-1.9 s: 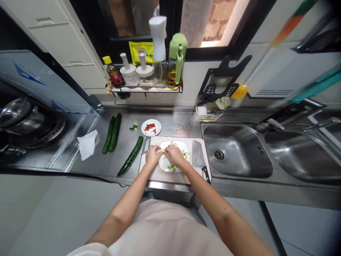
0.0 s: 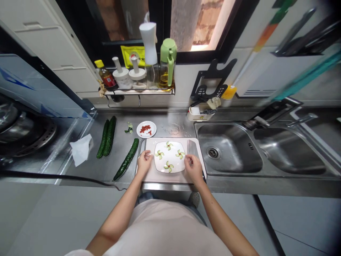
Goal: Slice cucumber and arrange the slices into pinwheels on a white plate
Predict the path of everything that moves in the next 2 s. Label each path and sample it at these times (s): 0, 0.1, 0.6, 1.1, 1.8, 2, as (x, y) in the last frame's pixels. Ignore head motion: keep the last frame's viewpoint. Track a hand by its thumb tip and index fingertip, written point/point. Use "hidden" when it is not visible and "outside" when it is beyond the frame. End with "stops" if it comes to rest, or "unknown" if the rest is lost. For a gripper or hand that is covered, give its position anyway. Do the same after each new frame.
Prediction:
left hand: (152, 155)/(150, 152) (153, 158)/(151, 154) (158, 164)/(155, 160) (158, 166)/(155, 160) (155, 166)/(152, 158) (154, 166)/(152, 158)
right hand: (186, 159)/(185, 157) (189, 163)/(188, 160) (182, 167)/(184, 164) (182, 165)/(184, 164) (187, 166)/(190, 164) (186, 166)/(189, 162)

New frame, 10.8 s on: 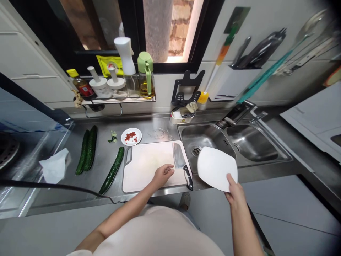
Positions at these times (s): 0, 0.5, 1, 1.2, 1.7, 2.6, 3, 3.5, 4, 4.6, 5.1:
empty white square plate: (217, 169) (180, 152) (165, 140) (161, 136) (158, 133) stops
left hand: (174, 170)/(174, 168) (171, 163)/(167, 158) (155, 147)/(152, 146) (152, 141)/(149, 141) (149, 140)/(147, 139) (150, 144)/(149, 139) (149, 144)/(148, 139) (148, 143)/(147, 139) (135, 153)/(133, 149) (120, 163)/(116, 155) (122, 163)/(120, 154)
right hand: (224, 172)/(224, 172) (189, 152)/(188, 152) (174, 142)/(174, 142) (169, 138)/(170, 138) (166, 136)/(167, 136) (165, 138)/(169, 136) (165, 138)/(169, 137) (166, 136)/(172, 134) (178, 152)/(179, 150) (182, 162)/(187, 159) (182, 164)/(186, 160)

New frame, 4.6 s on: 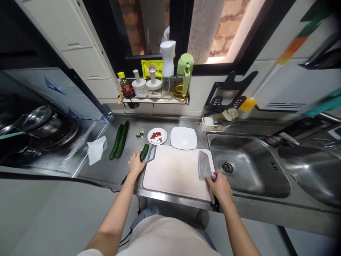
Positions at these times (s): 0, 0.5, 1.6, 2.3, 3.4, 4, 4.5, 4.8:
long green cucumber: (136, 164) (139, 162) (155, 171) stops
kitchen knife with black handle: (207, 175) (207, 175) (211, 178) (190, 173) (184, 174) (185, 177) (181, 171) (185, 177)
left hand: (143, 160)/(141, 152) (145, 160)/(145, 151) (171, 172)/(172, 165) (173, 171)/(176, 167) stops
right hand: (208, 175)/(214, 173) (207, 178)/(212, 175) (210, 180)/(212, 178) (192, 178)/(191, 178) (188, 182)/(186, 180) (190, 185)/(188, 184) (185, 178)/(184, 177) (189, 186)/(187, 185)

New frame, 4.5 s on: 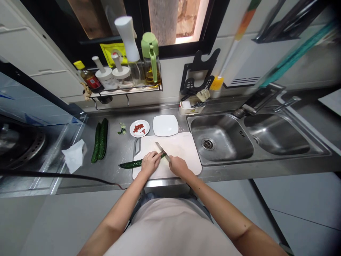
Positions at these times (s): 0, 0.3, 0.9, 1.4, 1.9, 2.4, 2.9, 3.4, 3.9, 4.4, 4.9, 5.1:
right hand: (172, 161)/(171, 161) (176, 167)/(175, 166) (170, 160)/(169, 159) (174, 166)/(173, 165) (170, 161)/(168, 160) (172, 164)/(170, 163) (170, 161)/(168, 160) (165, 156)/(164, 154) (172, 164)/(170, 163) (170, 161)/(168, 160) (167, 157)/(165, 155) (170, 161)/(168, 159)

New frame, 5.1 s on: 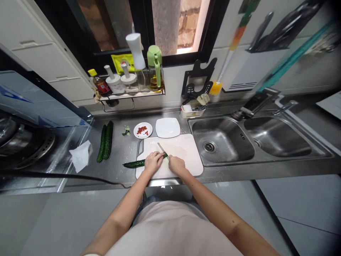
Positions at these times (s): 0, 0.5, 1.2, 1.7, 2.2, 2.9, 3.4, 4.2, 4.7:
kitchen knife with black handle: (166, 155) (173, 164) (178, 161) (179, 162) (182, 161) (183, 160) (183, 160) (172, 157) (170, 156)
round cucumber slice: hidden (166, 154) (169, 152) (167, 153) (155, 147) (148, 141) stops
left hand: (162, 157)/(164, 154) (162, 157)/(164, 154) (157, 154)/(157, 150) (168, 155)/(168, 153) (153, 145)/(153, 146) (145, 140)/(146, 139) (145, 141)/(145, 140) (163, 156)/(165, 154) (164, 157)/(165, 154)
right hand: (172, 161)/(170, 159) (178, 169)/(177, 168) (184, 164)/(182, 157) (183, 165)/(182, 158) (187, 166)/(186, 158) (189, 165)/(188, 159) (189, 164)/(187, 161) (175, 161)/(176, 161) (174, 161)/(174, 161)

